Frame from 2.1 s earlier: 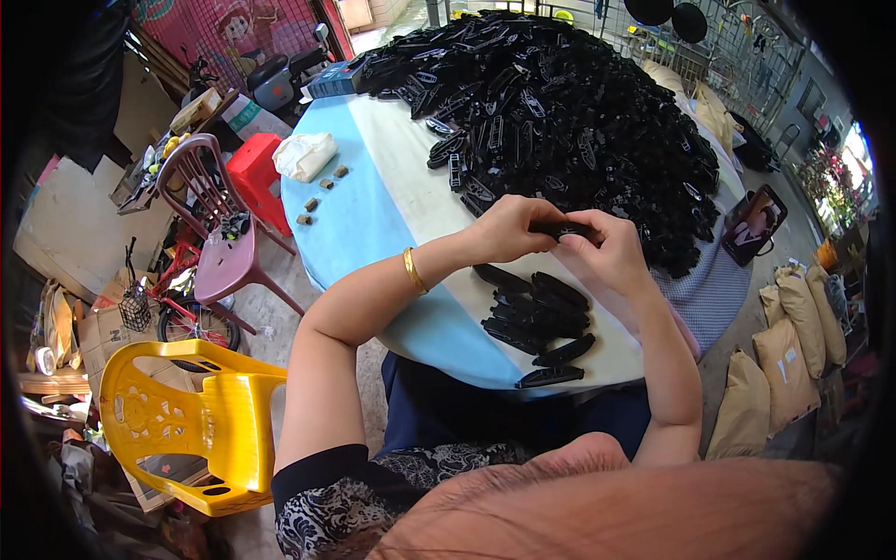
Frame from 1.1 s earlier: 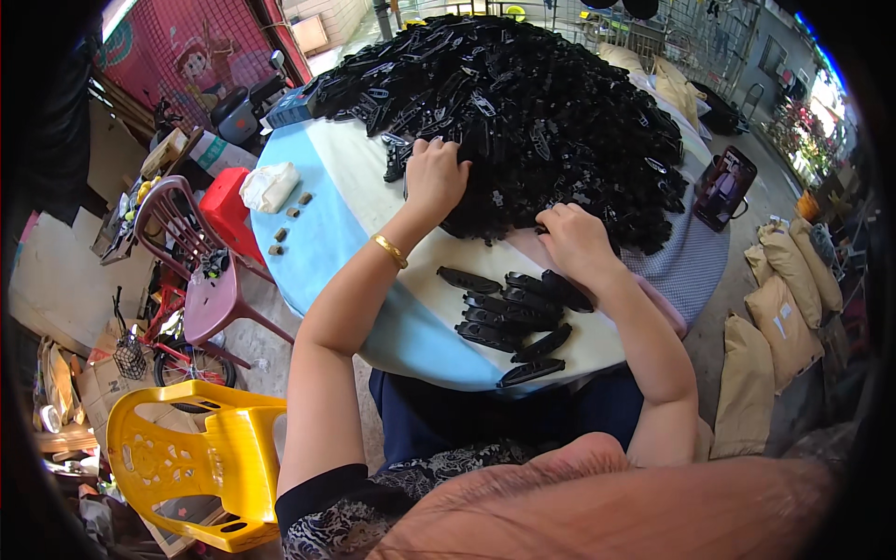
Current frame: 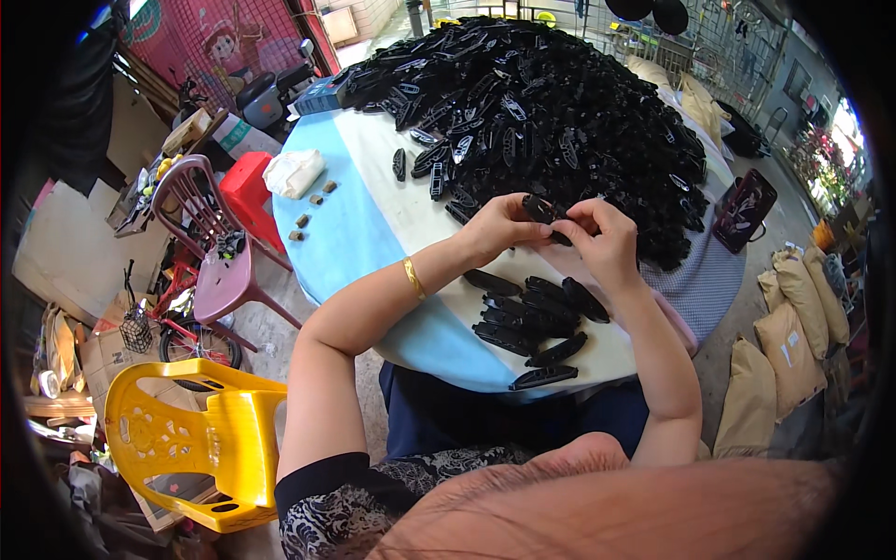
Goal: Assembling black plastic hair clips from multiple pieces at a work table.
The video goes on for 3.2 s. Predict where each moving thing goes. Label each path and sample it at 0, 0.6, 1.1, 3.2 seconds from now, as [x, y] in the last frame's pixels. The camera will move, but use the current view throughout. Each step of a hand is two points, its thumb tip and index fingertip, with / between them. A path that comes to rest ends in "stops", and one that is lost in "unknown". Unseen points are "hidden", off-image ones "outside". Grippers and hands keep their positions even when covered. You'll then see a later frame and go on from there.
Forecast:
left hand: [546, 229]/[550, 217] [547, 215]/[551, 203] [551, 243]/[564, 209] [543, 218]/[545, 195]
right hand: [559, 223]/[571, 217] [561, 225]/[560, 209] [578, 207]/[566, 200] [558, 226]/[556, 214]

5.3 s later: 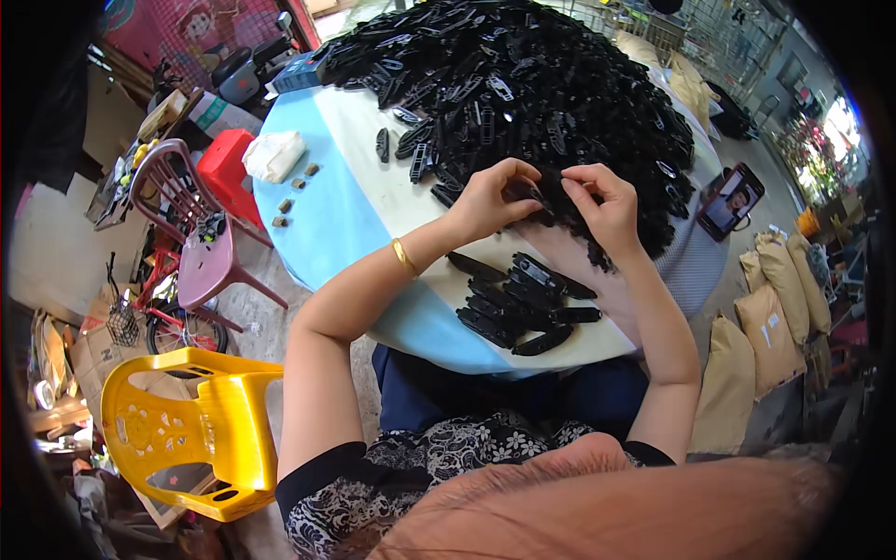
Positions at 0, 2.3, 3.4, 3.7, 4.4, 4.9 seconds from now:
black plastic hair clip: hidden hidden [529, 193] [527, 210] [542, 214] [538, 236]
left hand: [534, 207]/[534, 178] [523, 130]/[500, 118] [528, 199]/[532, 183] [526, 189]/[536, 200] [527, 232]/[537, 207] [540, 271]/[550, 251]
right hand: [566, 180]/[565, 171] [540, 214]/[540, 207] [555, 203]/[557, 200] [556, 212]/[549, 206] [540, 227]/[541, 202] [540, 223]/[549, 215]

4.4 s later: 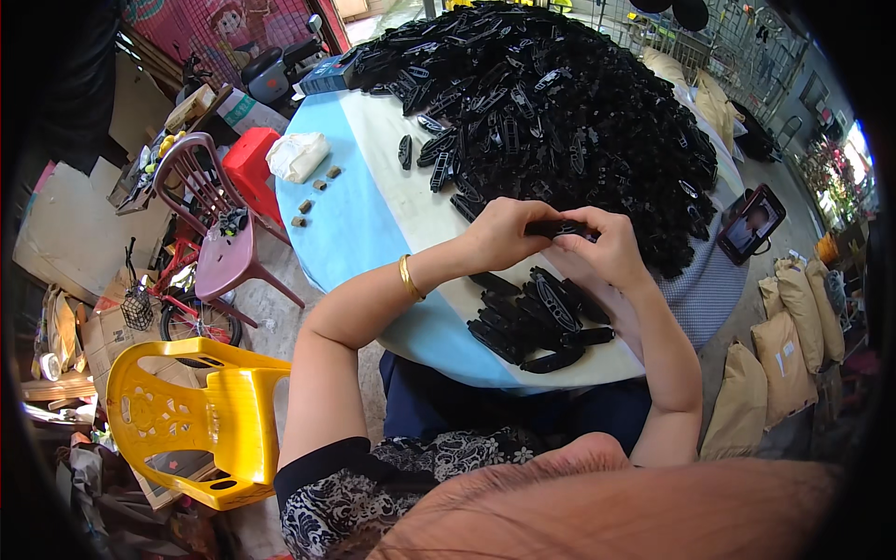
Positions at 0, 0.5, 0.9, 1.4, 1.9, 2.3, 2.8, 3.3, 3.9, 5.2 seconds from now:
black plastic hair clip: [560, 228] [554, 250] [550, 266] [550, 266] [550, 266] [550, 266] [550, 266] [550, 266] [550, 266] hidden
black plastic hair clip: hidden hidden hidden hidden hidden [526, 137] [559, 197] [563, 205] [541, 238] [548, 294]
left hand: [544, 246]/[556, 221] [555, 286]/[567, 267] [590, 150]/[556, 139] [559, 142]/[553, 133] [567, 161]/[550, 149] [529, 140]/[520, 120] [549, 200]/[556, 177] [553, 191]/[566, 186] [553, 219]/[555, 225] [544, 168]/[528, 162]
right hand: [558, 242]/[560, 216] [559, 238]/[568, 230] [567, 231]/[570, 229] [562, 232]/[567, 228] [564, 233]/[566, 229] [571, 217]/[571, 215] [581, 212]/[586, 208] [583, 215]/[584, 211] [563, 240]/[564, 226] [571, 243]/[579, 236]

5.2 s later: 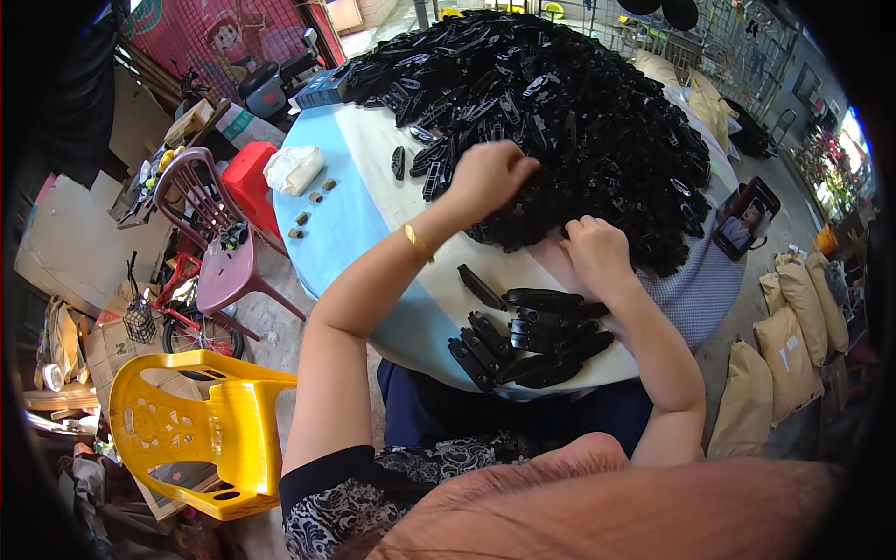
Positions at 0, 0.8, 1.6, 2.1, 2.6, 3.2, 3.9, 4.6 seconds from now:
black plastic hair clip: hidden [519, 153] [529, 205] [538, 206] [510, 273] stops
black plastic hair clip: hidden hidden hidden hidden hidden [512, 169] [538, 204] [529, 230]
left hand: [533, 173]/[517, 168] [513, 168]/[515, 143] [543, 213]/[547, 198] [539, 234]/[543, 197] [464, 159]/[435, 165] [504, 187]/[494, 161] [540, 216]/[546, 197] [538, 214]/[539, 231]
right hand: [563, 246]/[571, 239] [562, 216]/[566, 208] [558, 225]/[558, 210] [549, 224]/[541, 220] [538, 249]/[537, 239] [563, 216]/[564, 208] [561, 219]/[561, 213] [567, 238]/[555, 227]

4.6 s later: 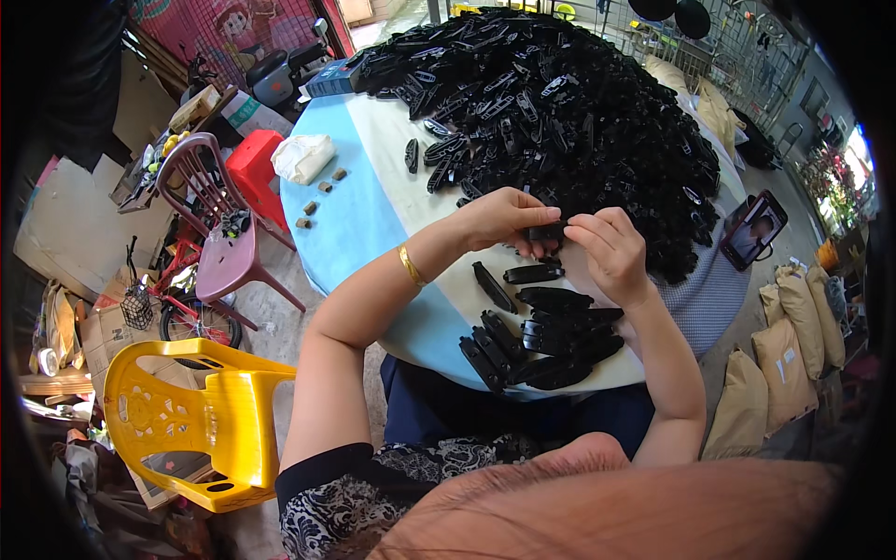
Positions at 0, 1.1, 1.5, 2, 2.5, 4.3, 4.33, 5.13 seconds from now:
black plastic hair clip: [546, 231] [549, 290] [549, 290] hidden hidden hidden hidden hidden
black plastic hair clip: hidden hidden [491, 171] [556, 204] [552, 205] hidden hidden hidden
black plastic hair clip: hidden hidden hidden hidden hidden [551, 213] [551, 213] [540, 239]
left hand: [556, 215]/[555, 232] [470, 201]/[483, 190] [490, 179]/[497, 160] [551, 209]/[557, 196] [552, 211]/[552, 193] [554, 229]/[561, 212] [554, 228]/[560, 212] [551, 222]/[558, 228]
right hand: [583, 241]/[573, 229] [556, 264]/[551, 261] [558, 249]/[552, 236] [573, 217]/[578, 210] [562, 228]/[563, 211] [577, 223]/[578, 217] [578, 224]/[579, 218] [577, 238]/[568, 232]

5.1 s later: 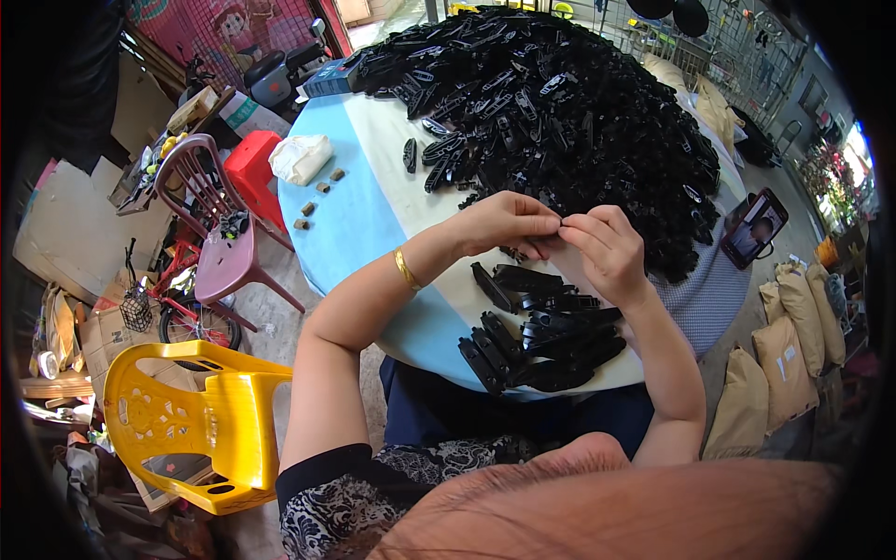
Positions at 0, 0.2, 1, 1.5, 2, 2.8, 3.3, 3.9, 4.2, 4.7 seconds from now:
black plastic hair clip: [540, 238] [558, 222] [541, 276] [541, 276] [541, 276] [541, 276] [541, 276] [541, 276] [541, 276] hidden
black plastic hair clip: hidden hidden hidden hidden [534, 191] [552, 226] [559, 207] [544, 234] [563, 226] [568, 230]
left hand: [551, 221]/[558, 227] [547, 239]/[555, 217] [529, 220]/[551, 211] [524, 229]/[542, 216] [541, 180]/[543, 167] [555, 244]/[561, 225] [556, 220]/[560, 208] [554, 219]/[559, 234] [555, 238]/[565, 226] [555, 246]/[573, 221]
right hand: [578, 237]/[569, 231] [567, 231]/[573, 210] [539, 255]/[545, 257] [552, 258]/[552, 248] [585, 233]/[582, 225] [582, 224]/[575, 207] [578, 218]/[579, 210] [567, 235]/[565, 224] [571, 236]/[567, 216] [570, 246]/[567, 218]

